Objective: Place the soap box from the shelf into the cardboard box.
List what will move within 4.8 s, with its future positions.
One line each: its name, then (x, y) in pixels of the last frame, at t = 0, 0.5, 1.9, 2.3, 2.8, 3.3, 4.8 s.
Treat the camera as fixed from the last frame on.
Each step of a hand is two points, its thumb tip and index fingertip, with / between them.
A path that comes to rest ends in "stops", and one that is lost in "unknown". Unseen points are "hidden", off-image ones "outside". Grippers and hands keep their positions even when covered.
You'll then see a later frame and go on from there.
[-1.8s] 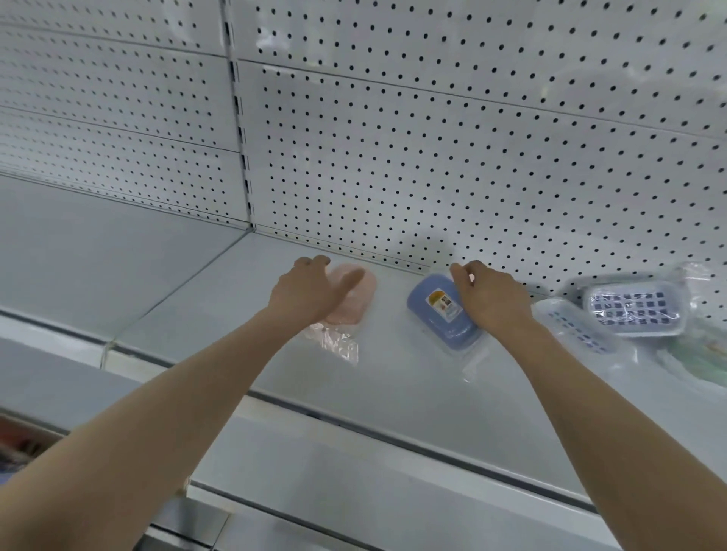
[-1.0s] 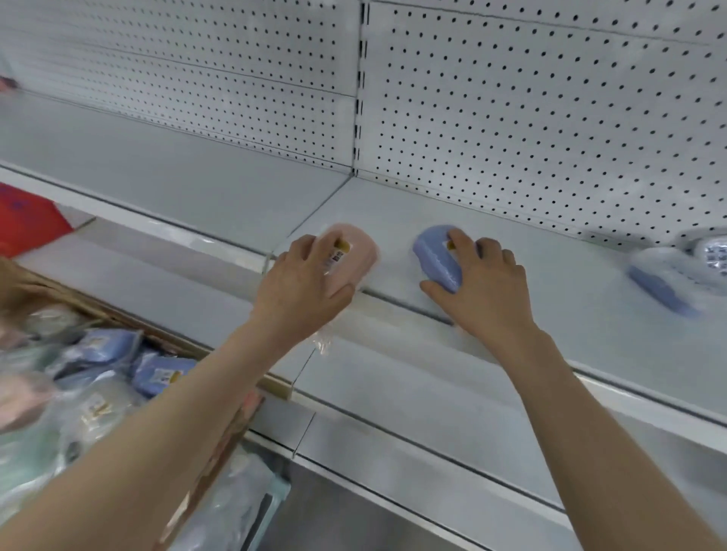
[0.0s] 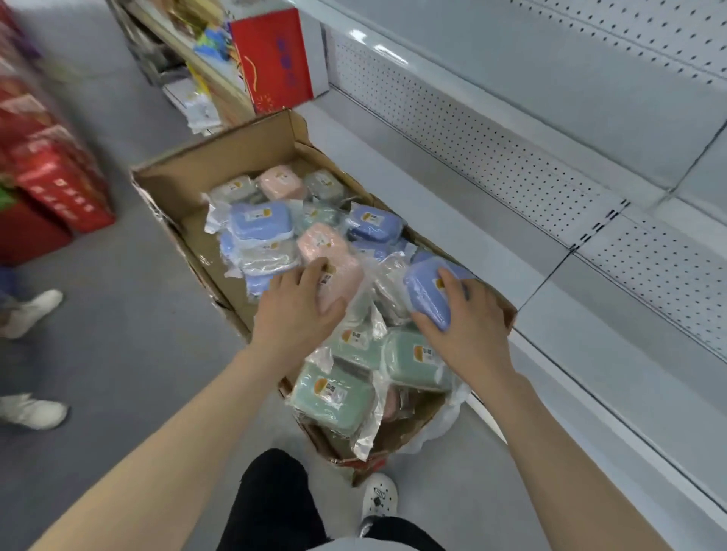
pink soap box: (337, 282) (211, 189) (234, 190) stops
blue soap box: (434, 291) (324, 213) (325, 201) stops
left hand: (341, 298)/(322, 259) (212, 207)/(202, 177) (272, 201)/(287, 182) (419, 345)/(442, 324) outside outside outside
right hand: (417, 314)/(443, 275) (312, 230)/(331, 201) (337, 246)/(355, 218) (498, 450)/(537, 420) outside outside outside

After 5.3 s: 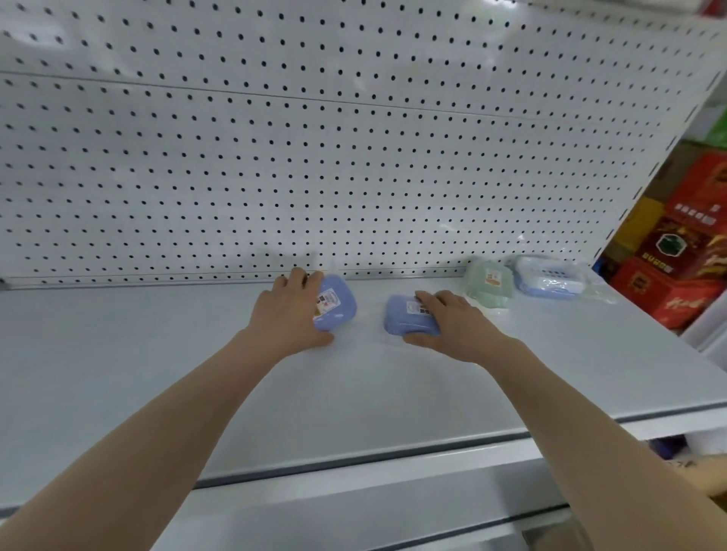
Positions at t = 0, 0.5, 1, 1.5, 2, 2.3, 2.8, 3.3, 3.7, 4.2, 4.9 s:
blue soap box: (331, 303) (285, 366) outside outside hidden hidden hidden hidden hidden hidden hidden
blue soap box: (411, 316) (408, 371) outside outside hidden hidden hidden hidden hidden hidden hidden
left hand: (331, 332)/(318, 277) (277, 402)/(269, 325) outside/(191, 549) unknown
right hand: (406, 336)/(419, 293) (390, 396)/(427, 347) outside/(431, 503) outside unknown

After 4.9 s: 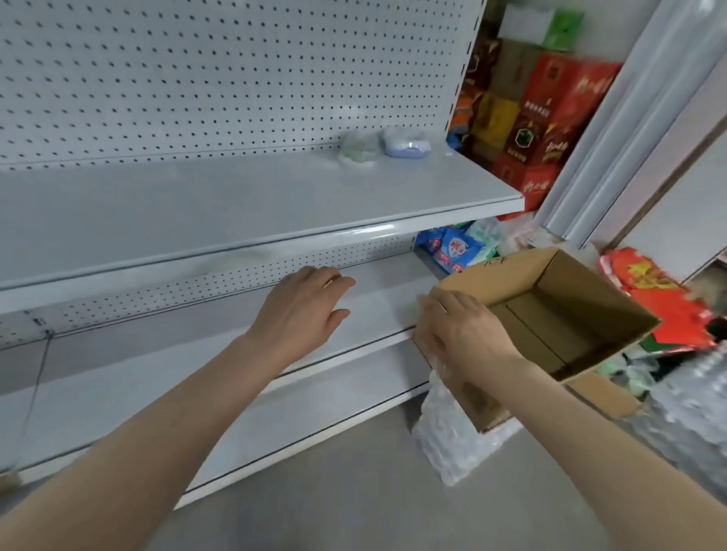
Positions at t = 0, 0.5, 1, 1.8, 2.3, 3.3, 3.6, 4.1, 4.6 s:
green soap box: (360, 147) (360, 147) (361, 148) (344, 157) (339, 169) outside outside hidden hidden
blue soap box: (406, 143) (406, 143) (406, 143) (403, 159) (388, 162) outside outside outside hidden
left hand: (341, 314)/(344, 285) (368, 166)/(366, 138) (369, 158)/(366, 146) (352, 162)/(342, 143) (350, 174)/(335, 152) outside outside unknown
right hand: (428, 336)/(431, 304) (429, 184)/(436, 158) (414, 151)/(415, 130) (415, 134)/(409, 140) (388, 171)/(399, 149) outside outside outside unknown

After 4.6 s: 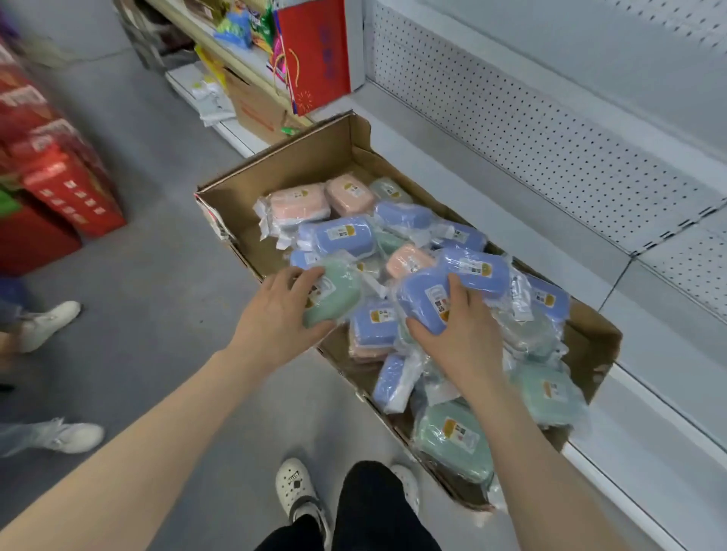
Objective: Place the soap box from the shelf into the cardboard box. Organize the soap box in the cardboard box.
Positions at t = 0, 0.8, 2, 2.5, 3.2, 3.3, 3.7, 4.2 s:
pink soap box: (299, 204) hidden (301, 194) (333, 181) (339, 200) (337, 198) (364, 190) (571, 323)
green soap box: (333, 291) (322, 178) (354, 168) stops
blue soap box: (427, 300) (374, 219) hidden (378, 223) stops
pink soap box: (350, 194) (350, 194) (344, 188) (410, 162) (393, 220) (396, 221) (446, 216) (694, 453)
left hand: (332, 322)/(319, 269) (310, 182)/(312, 146) (298, 218)/(301, 178) (321, 205)/(335, 164) (327, 221)/(348, 183) (327, 218)/(347, 179) (346, 213)/(372, 177) (538, 343)/(608, 289)
right hand: (411, 319)/(455, 274) (367, 245)/(391, 227) (337, 207)/(362, 175) (399, 178)/(420, 153) (404, 211)/(393, 196) (412, 218)/(412, 196) (423, 230)/(478, 223) (636, 436)/outside

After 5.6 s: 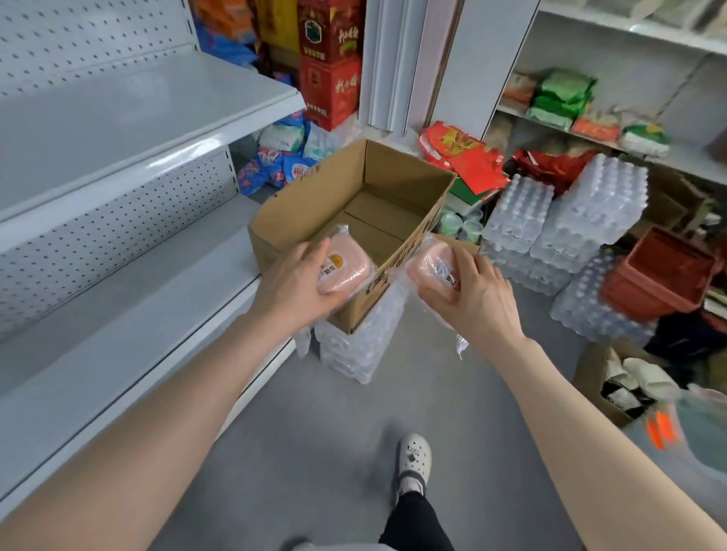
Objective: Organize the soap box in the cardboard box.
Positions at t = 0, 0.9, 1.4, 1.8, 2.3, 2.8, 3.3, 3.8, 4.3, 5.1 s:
pink soap box: (343, 266) (348, 189) (348, 219) (366, 191) (373, 187) (380, 164) hidden hidden hidden hidden
pink soap box: (435, 267) (389, 155) (364, 198) (374, 178) hidden hidden hidden hidden hidden hidden
left hand: (347, 289)/(324, 231) (354, 203)/(330, 181) (356, 233)/(330, 218) (373, 202)/(352, 183) (380, 202)/(362, 180) (367, 170)/(352, 161) (339, 202)/(316, 193) (225, 443)/(168, 451) outside unknown
right hand: (424, 289)/(454, 255) (393, 176)/(389, 148) (373, 207)/(351, 195) (372, 149)/(362, 137) (374, 156)/(362, 139) (377, 152)/(363, 139) (352, 171)/(331, 162) (237, 353)/(197, 354) outside unknown

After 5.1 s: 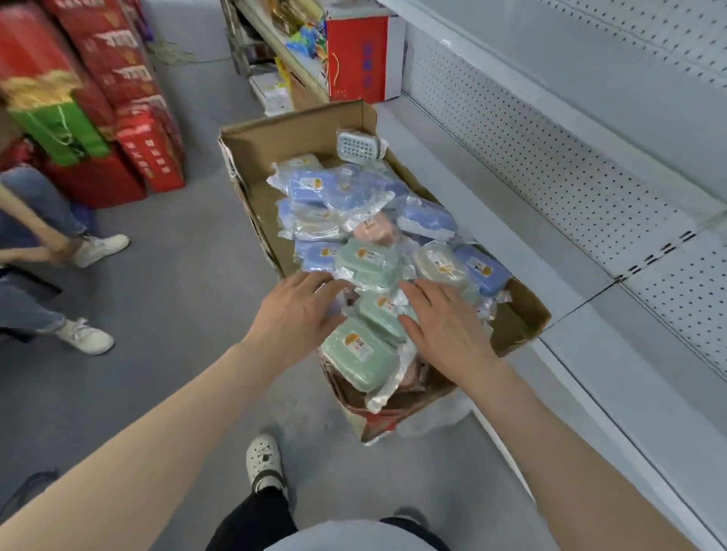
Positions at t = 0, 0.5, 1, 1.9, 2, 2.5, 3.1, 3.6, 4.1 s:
blue soap box: (352, 191) (352, 191) (358, 207) (348, 201) stops
pink soap box: (375, 229) (375, 229) (378, 218) (383, 198) (383, 207) (385, 205) (364, 235) (371, 241) (443, 354)
grey soap box: (317, 220) (317, 220) (317, 220) (317, 220) (328, 218) (328, 219) (312, 225) (321, 212) (395, 247)
left hand: (340, 320)/(341, 288) (301, 249)/(316, 222) (340, 207)/(367, 181) (317, 213)/(326, 198) (316, 222)/(327, 203) (310, 223)/(330, 197) (292, 212)/(327, 224) (299, 216)/(334, 196) (365, 261)/(427, 227)
right hand: (402, 317)/(408, 285) (367, 258)/(379, 237) (356, 238)/(381, 216) (369, 212)/(404, 187) (366, 224)/(402, 195) (366, 220)/(408, 195) (343, 249)/(388, 226) (349, 248)/(398, 237) (402, 346)/(476, 378)

